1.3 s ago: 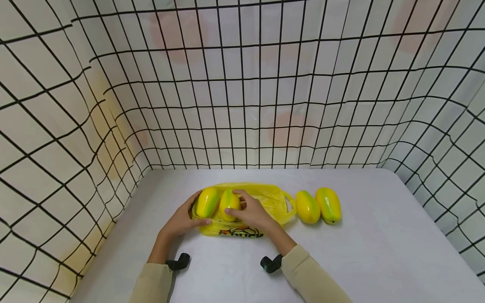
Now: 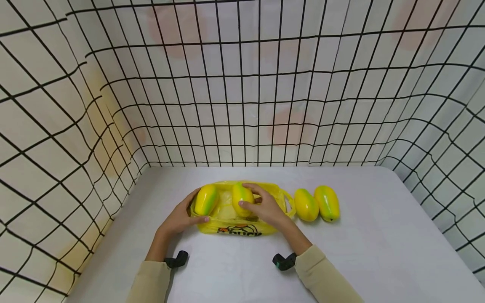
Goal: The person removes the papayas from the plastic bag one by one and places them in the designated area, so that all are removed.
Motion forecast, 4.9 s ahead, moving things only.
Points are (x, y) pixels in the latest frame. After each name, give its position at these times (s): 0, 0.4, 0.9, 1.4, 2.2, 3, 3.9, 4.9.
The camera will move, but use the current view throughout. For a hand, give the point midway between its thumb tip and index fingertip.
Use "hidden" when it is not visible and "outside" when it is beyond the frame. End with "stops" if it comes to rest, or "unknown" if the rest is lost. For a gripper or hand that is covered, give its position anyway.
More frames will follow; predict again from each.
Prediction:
yellow-green papaya: (242, 199) (248, 197) (252, 196) (258, 196) (273, 194) (294, 192) (321, 189) (344, 193)
right hand: (245, 193) (250, 191) (255, 191) (262, 189) (277, 188) (299, 185) (326, 182) (349, 185)

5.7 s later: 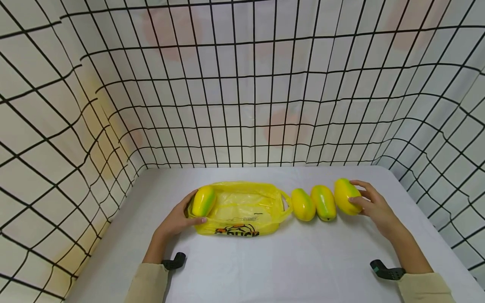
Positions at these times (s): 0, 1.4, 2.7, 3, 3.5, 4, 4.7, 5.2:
right hand: (352, 188) (351, 195) (352, 195) (355, 194) (358, 187) (350, 182) (321, 180) (300, 180)

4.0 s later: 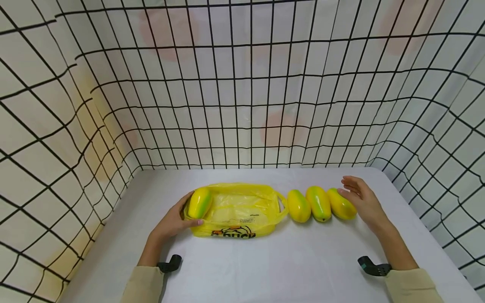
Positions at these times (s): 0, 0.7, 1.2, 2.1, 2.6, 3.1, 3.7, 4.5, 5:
right hand: (344, 183) (316, 181) (296, 181) (266, 187) (252, 191) (234, 194) (221, 194) (207, 194) (205, 196)

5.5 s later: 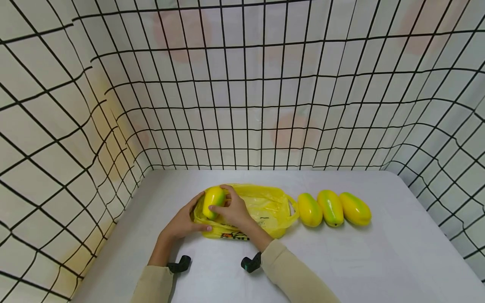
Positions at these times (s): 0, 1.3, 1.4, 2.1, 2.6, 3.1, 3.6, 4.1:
yellow-green papaya: (214, 203) (241, 200) (243, 199) (259, 197) (271, 194) (281, 192) (294, 191) (310, 190)
right hand: (218, 195) (245, 191) (247, 191) (263, 188) (275, 186) (286, 183) (299, 182) (314, 181)

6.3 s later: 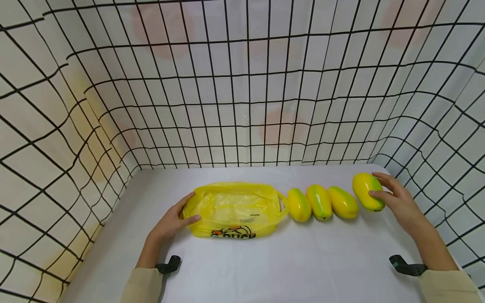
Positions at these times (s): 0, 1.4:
yellow-green papaya: (368, 192) (367, 204)
right hand: (374, 181) (371, 192)

